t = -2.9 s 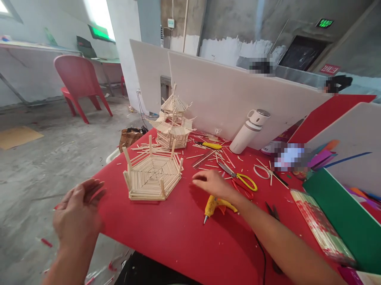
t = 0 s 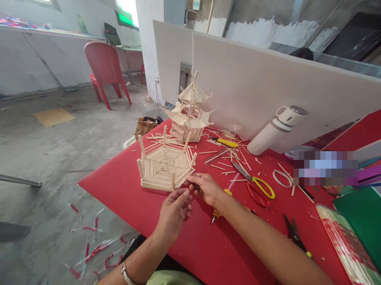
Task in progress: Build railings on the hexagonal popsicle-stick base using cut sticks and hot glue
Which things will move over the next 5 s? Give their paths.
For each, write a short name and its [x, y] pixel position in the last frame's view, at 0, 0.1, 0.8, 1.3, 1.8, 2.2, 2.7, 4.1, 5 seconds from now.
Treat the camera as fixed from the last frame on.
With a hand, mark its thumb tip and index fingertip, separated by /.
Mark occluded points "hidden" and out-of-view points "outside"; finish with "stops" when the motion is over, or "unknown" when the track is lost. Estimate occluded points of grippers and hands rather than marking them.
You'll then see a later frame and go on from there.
short wooden stick: [185, 183] [185, 183] [185, 181] [193, 183] [205, 189] [214, 189] [247, 217] [192, 199] [197, 204]
black and yellow snips: [296, 236] [296, 236] [296, 236] [296, 236] [296, 236] [296, 236] [300, 248] [230, 230] [245, 217]
yellow hot glue gun: [220, 207] [220, 207] [220, 207] [220, 207] [220, 207] [227, 199] [231, 201] stops
left hand: [190, 192]/[189, 192] [190, 192]/[189, 192] [189, 191]/[187, 193] [191, 189]/[194, 196] [208, 194]/[206, 192] [222, 189]/[217, 192] [256, 212]/[249, 214] [199, 202]/[196, 196] [187, 196]/[184, 199]

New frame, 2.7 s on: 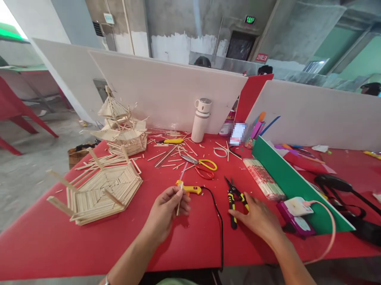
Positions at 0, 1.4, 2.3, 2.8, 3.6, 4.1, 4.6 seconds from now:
short wooden stick: [180, 199] [122, 209] [123, 211] [136, 212] [137, 218] [178, 190] hidden
black and yellow snips: [236, 199] [165, 218] [170, 200] [168, 207] [166, 218] [220, 190] [240, 187]
left hand: [184, 191]/[183, 196] [118, 211]/[125, 206] [101, 212]/[103, 217] [129, 221]/[132, 204] [134, 220]/[142, 227] [176, 191]/[178, 195] [228, 175]/[225, 169]
right hand: [234, 206]/[245, 193] [167, 254]/[162, 200] [159, 222]/[162, 201] unknown

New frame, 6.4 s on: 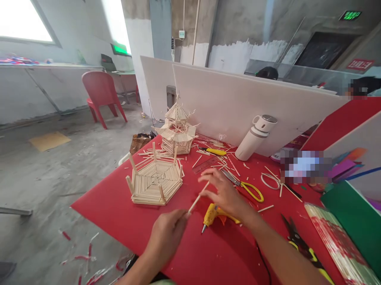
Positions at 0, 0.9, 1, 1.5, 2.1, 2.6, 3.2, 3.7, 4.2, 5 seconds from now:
long wooden stick: [198, 199] [161, 211] [161, 211] [162, 211] [161, 211] [161, 211] [160, 210] [160, 211] [160, 211] [177, 213]
left hand: [188, 215]/[188, 224] [161, 206]/[164, 215] [161, 206]/[164, 215] [162, 205]/[165, 214] [162, 204]/[167, 212] [164, 204]/[168, 210] [165, 204]/[158, 216] [164, 203]/[157, 216] [164, 204]/[157, 217] [175, 209]/[172, 228]
right hand: [202, 191]/[203, 184] [171, 189]/[173, 194] [171, 189]/[173, 194] [171, 188]/[173, 194] [171, 188]/[173, 194] [170, 188]/[172, 193] [163, 199]/[165, 201] [163, 200]/[163, 201] [164, 200]/[163, 202] [176, 211]/[172, 223]

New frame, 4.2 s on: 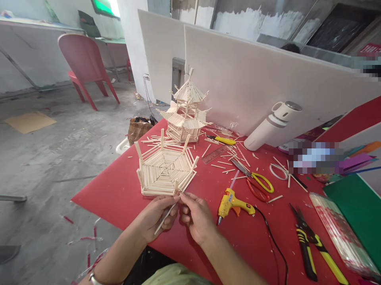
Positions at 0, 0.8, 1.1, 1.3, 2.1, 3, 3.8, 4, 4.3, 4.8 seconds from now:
long wooden stick: [175, 203] [195, 207] [206, 206] [210, 208] [215, 209] [250, 199] [225, 186] [222, 184] [229, 187] [236, 190]
black and yellow snips: [307, 234] [307, 234] [307, 234] [307, 234] [307, 234] [330, 239] [231, 213] [229, 212] [232, 213] [241, 217]
left hand: [180, 197]/[174, 211] [194, 203]/[192, 223] [205, 210]/[198, 229] [209, 212]/[202, 231] [216, 213]/[205, 231] [254, 205]/[244, 216] [221, 199]/[213, 211] [216, 198]/[207, 216] [220, 202]/[213, 221] [224, 206]/[226, 217]
right hand: [180, 193]/[176, 194] [196, 206]/[191, 217] [203, 212]/[197, 215] [208, 215]/[201, 212] [214, 216]/[204, 208] [341, 237]/[307, 224] [241, 245]/[228, 192] [239, 244]/[227, 191] [240, 243]/[226, 194] [247, 245]/[234, 212]

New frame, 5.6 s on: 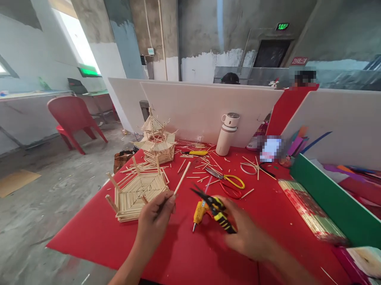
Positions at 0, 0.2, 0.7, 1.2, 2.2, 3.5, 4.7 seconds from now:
long wooden stick: [178, 187] [195, 194] [198, 206] [194, 195] [203, 172] [172, 204] [165, 211]
black and yellow snips: [253, 216] [265, 216] [271, 218] stops
yellow hot glue gun: [202, 209] [202, 209] [202, 209] [202, 209] [202, 209] [205, 208] [181, 196]
left hand: [176, 199]/[177, 209] [189, 202]/[191, 210] [200, 208]/[197, 222] [195, 195]/[193, 206] [203, 176]/[204, 174] [171, 205]/[172, 204] [170, 204]/[174, 207]

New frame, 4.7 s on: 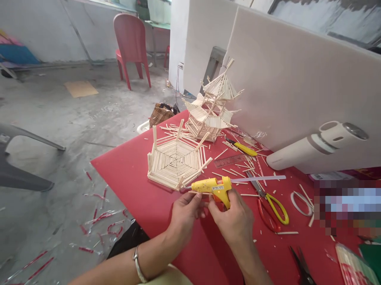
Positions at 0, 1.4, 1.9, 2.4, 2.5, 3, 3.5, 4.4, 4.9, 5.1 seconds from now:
long wooden stick: [193, 195] [195, 194] [195, 194] [195, 194] [195, 194] [199, 187] stops
yellow hot glue gun: [215, 188] [215, 188] [215, 187] [216, 187] [217, 188] [231, 182] [231, 178] [231, 178] [230, 178] [235, 182]
left hand: [204, 193]/[204, 196] [205, 192]/[203, 193] [204, 191]/[202, 192] [205, 191]/[203, 192] [204, 191]/[203, 192] [203, 188]/[204, 190] [200, 187]/[201, 188] stops
right hand: [213, 196]/[221, 192] [218, 197]/[222, 196] [218, 197]/[222, 196] [217, 196]/[221, 196] [217, 196]/[222, 196] [227, 190]/[234, 193] [230, 188]/[235, 189] [232, 189]/[235, 189] [228, 187]/[233, 187] [229, 190]/[237, 191]

